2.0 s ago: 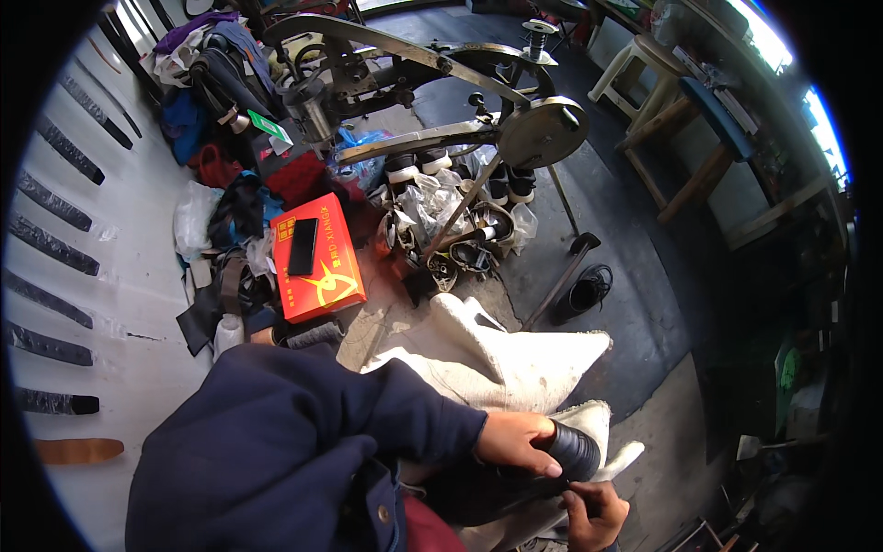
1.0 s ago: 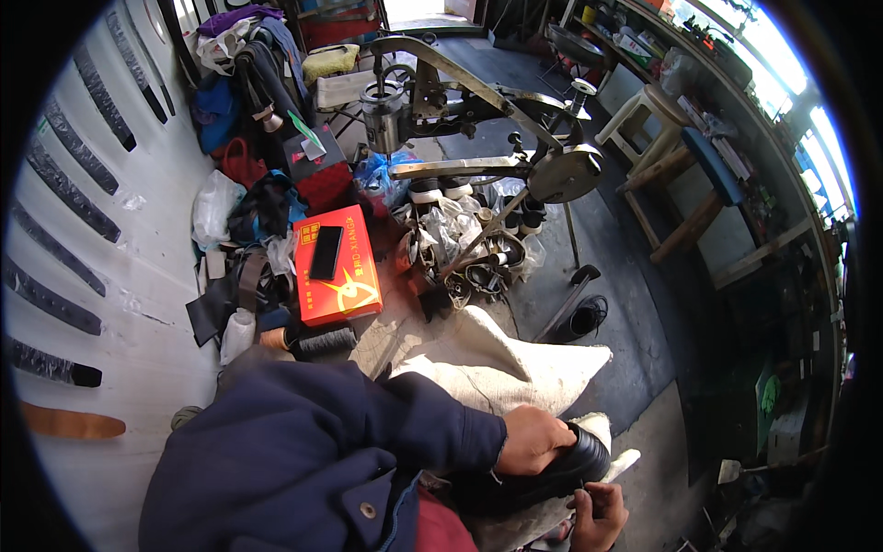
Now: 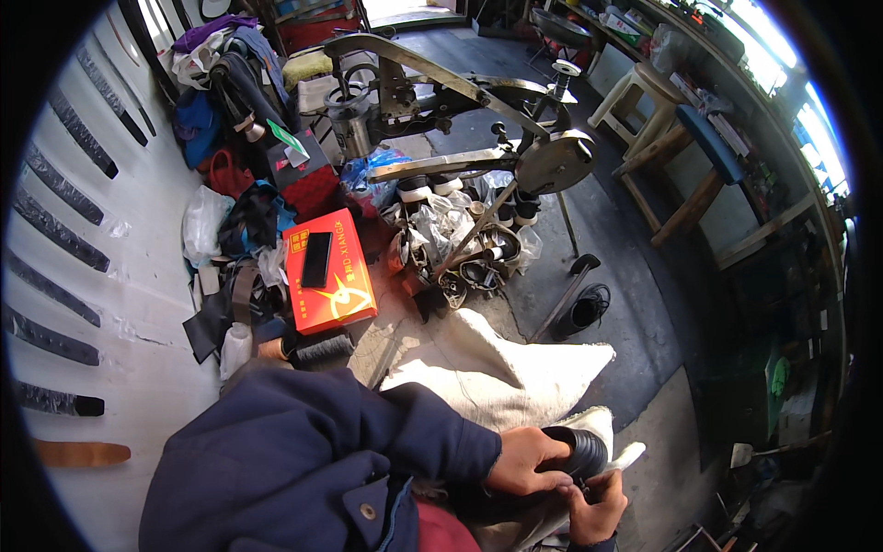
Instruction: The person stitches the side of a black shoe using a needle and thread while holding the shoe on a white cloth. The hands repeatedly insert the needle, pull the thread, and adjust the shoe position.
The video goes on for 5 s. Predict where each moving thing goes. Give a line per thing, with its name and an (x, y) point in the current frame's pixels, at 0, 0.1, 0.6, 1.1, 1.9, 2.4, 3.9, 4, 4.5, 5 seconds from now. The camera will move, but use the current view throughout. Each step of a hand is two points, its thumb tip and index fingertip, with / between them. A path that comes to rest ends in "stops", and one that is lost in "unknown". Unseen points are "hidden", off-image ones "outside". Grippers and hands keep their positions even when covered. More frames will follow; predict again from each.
black leather shoe: (559, 462) (559, 461) (547, 475) (544, 477) (534, 460) (546, 479) (555, 467) (548, 463) (542, 455) (543, 462)
stitching awl needle: (584, 489) (585, 485) (591, 510) (601, 522) (583, 484) (573, 485) (597, 497) (567, 488) (548, 488) (554, 483)
thin stitching thread: hidden hidden hidden (593, 495) (603, 477) (588, 479) (548, 401) (548, 399) (468, 381) (449, 378)
left hand: (563, 479)/(552, 468) (566, 476)/(548, 469) (564, 469)/(568, 452) (562, 458)/(567, 450) (492, 285)/(489, 308) (561, 468)/(574, 466) (502, 280)/(524, 303) (505, 284)/(518, 312) (419, 236)/(410, 258) (395, 258)/(391, 282)
right hand: (561, 486)/(589, 489) (562, 482)/(592, 487) (585, 512)/(597, 499) (625, 539)/(598, 544) (550, 469)/(578, 479) (567, 495)/(582, 480) (585, 493)/(569, 498) (552, 474)/(557, 484) (542, 465)/(547, 484) (550, 463)/(553, 481)

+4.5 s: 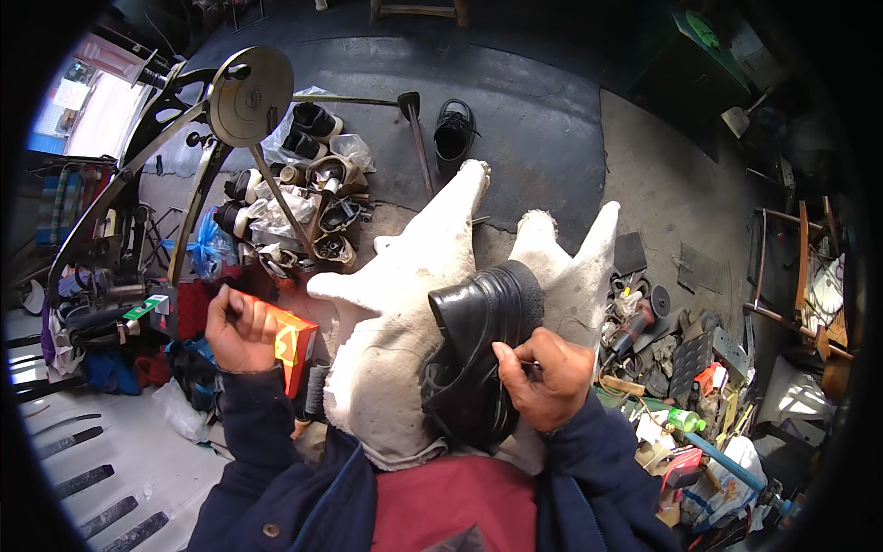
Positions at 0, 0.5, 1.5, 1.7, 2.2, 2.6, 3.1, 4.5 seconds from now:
black leather shoe: (476, 352) (481, 360) (494, 366) stops
stitching awl needle: (530, 368) (528, 360) (522, 330) (520, 333) (513, 327) (520, 336) (519, 338) (557, 338)
thin stitching thread: (373, 333) (366, 338) hidden hidden (512, 400) stops
left hand: (221, 287)/(230, 310) (236, 312)/(251, 330) (509, 347)/(510, 309) (509, 347)/(512, 308) (505, 342)/(507, 302) stops
right hand: (499, 352)/(523, 366) (501, 346)/(524, 360) (540, 375)/(537, 334) (539, 378)/(533, 338) (522, 363)/(522, 326) (526, 370)/(529, 335) (523, 359)/(515, 330) (550, 356)/(550, 327)

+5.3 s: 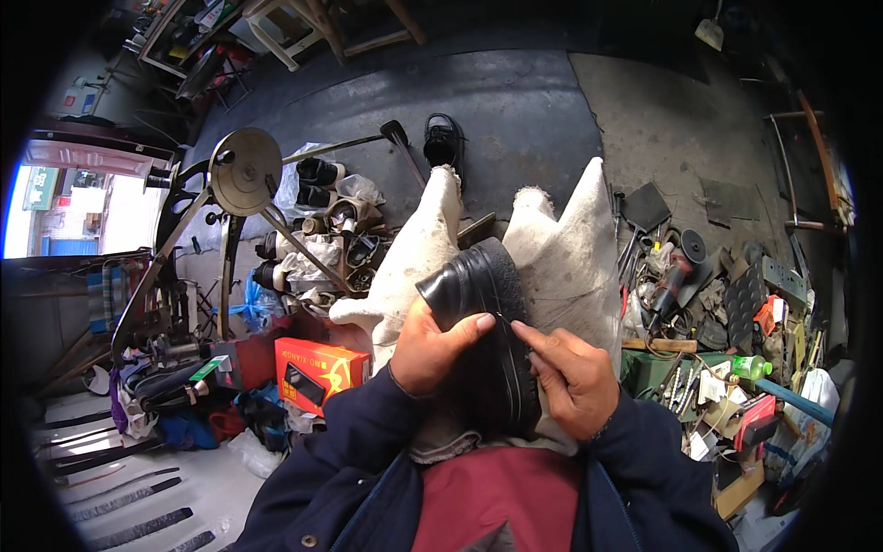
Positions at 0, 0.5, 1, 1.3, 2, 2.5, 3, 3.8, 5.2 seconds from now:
black leather shoe: (488, 342) (488, 341) (478, 321) (471, 317) (479, 346) (471, 390) (479, 378) (490, 368) (482, 325)
stitching awl needle: (509, 322) (509, 325) (514, 317) (524, 316) (534, 309) (559, 318) (567, 318) (583, 300) (590, 346)
thin stitching thread: (509, 375) (509, 375) (509, 375) hidden hidden hidden hidden hidden (559, 333)
left hand: (491, 319)/(488, 285) (493, 324)/(491, 286) (496, 337)/(502, 288) (512, 340)/(523, 288) (528, 328)/(537, 289) (510, 351)/(494, 339) (484, 338)/(478, 329) (510, 339)/(512, 321) (521, 331)/(517, 302)
right hand: (540, 360)/(519, 322) (545, 361)/(519, 326) (559, 336)/(527, 318) (559, 321)/(530, 313) (538, 316)/(531, 308) (565, 329)/(553, 320) (569, 331)/(558, 317) (561, 324)/(593, 303) (622, 345)/(614, 379)

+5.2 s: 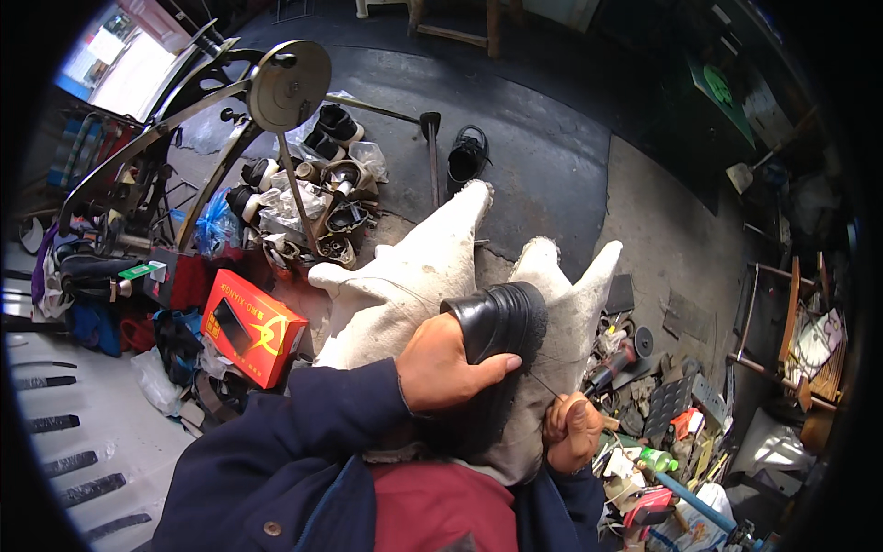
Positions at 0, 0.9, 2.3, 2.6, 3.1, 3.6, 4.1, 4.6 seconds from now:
black leather shoe: (494, 348) (470, 362) (478, 370) (478, 370) (466, 355) (469, 362) (484, 367) (483, 374)
stitching awl needle: (555, 395) (544, 356) (558, 367) (585, 387) (519, 388) (512, 385) (607, 348) (504, 355)
thin stitching thread: (535, 375) (481, 328) (412, 290) (398, 297) (373, 292) (359, 335) (405, 366) (472, 408)
left hand: (511, 363)/(513, 335) (328, 227)/(334, 277) (473, 325)/(481, 324) (301, 219)/(341, 220) (218, 175)/(241, 174) (233, 261)/(245, 278) (448, 372)/(437, 306) (494, 361)/(499, 328)
right hand: (585, 403)/(564, 429) (480, 367)/(536, 359) (541, 373)/(548, 355) (571, 382)/(552, 395) (486, 369)/(512, 385) (487, 367)/(507, 383) (587, 339)/(589, 333) (518, 397)/(518, 359)

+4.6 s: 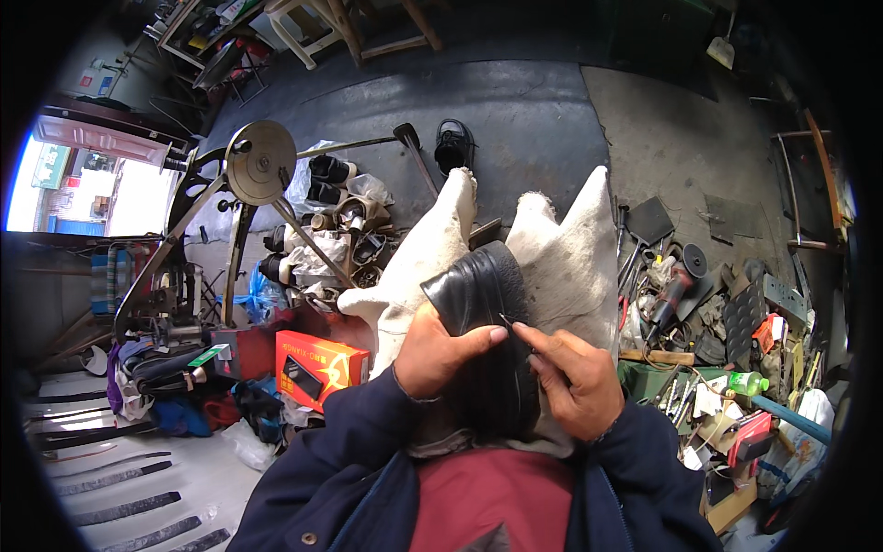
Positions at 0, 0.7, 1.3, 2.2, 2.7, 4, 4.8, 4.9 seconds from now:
black leather shoe: (490, 348) (486, 349) (484, 346) (483, 343) (483, 343) (488, 329) (481, 327) (480, 327)
left hand: (502, 332)/(501, 298) (499, 334)/(498, 291) (491, 334)/(496, 285) (495, 329)/(497, 281) (496, 329)/(497, 285) (497, 337)/(495, 290) (490, 353)/(505, 304) (493, 350)/(510, 301)
right hand: (541, 361)/(522, 322) (544, 351)/(524, 315) (530, 357)/(510, 322) (518, 347)/(508, 316) (517, 338)/(507, 307) (540, 372)/(519, 338) (550, 344)/(526, 330) (556, 341)/(526, 327)

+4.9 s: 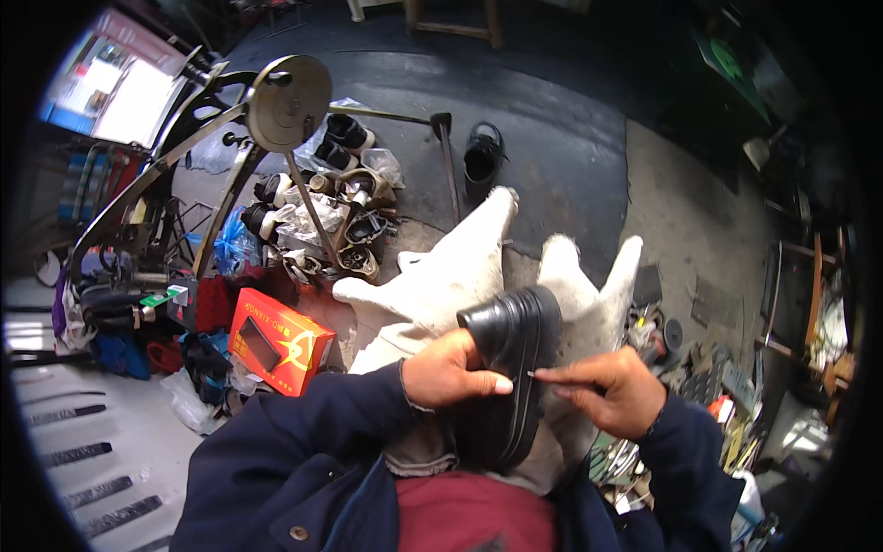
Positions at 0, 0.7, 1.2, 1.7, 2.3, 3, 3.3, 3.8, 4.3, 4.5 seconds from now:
black leather shoe: (509, 370) (529, 365) (538, 370) (529, 382) (533, 381) (530, 381) (528, 383) (519, 397) (519, 385) (523, 378)
stitching awl needle: (533, 374) (549, 373) (555, 368) (570, 386) (570, 374) (583, 368) (582, 368) (629, 377) (644, 398) (616, 436)
thin stitching thread: (519, 421) hidden hidden hidden hidden hidden hidden hidden (577, 394) (573, 414)
left hand: (507, 390)/(531, 344) (531, 389)/(553, 359) (535, 381)/(545, 357) (497, 374)/(499, 358) (523, 367)/(525, 359) (510, 386)/(521, 372) (508, 386)/(516, 379) (517, 385)/(519, 371) (524, 355)/(511, 358) (544, 393)/(537, 347)
right hand: (568, 395)/(545, 375) (559, 382)/(546, 371) (553, 376)/(552, 368) (567, 392)/(565, 382) (561, 384)/(573, 376) (545, 383)/(583, 363) (547, 385)/(598, 370) (600, 378)/(616, 365) (667, 392)/(637, 413) (604, 444)/(587, 446)

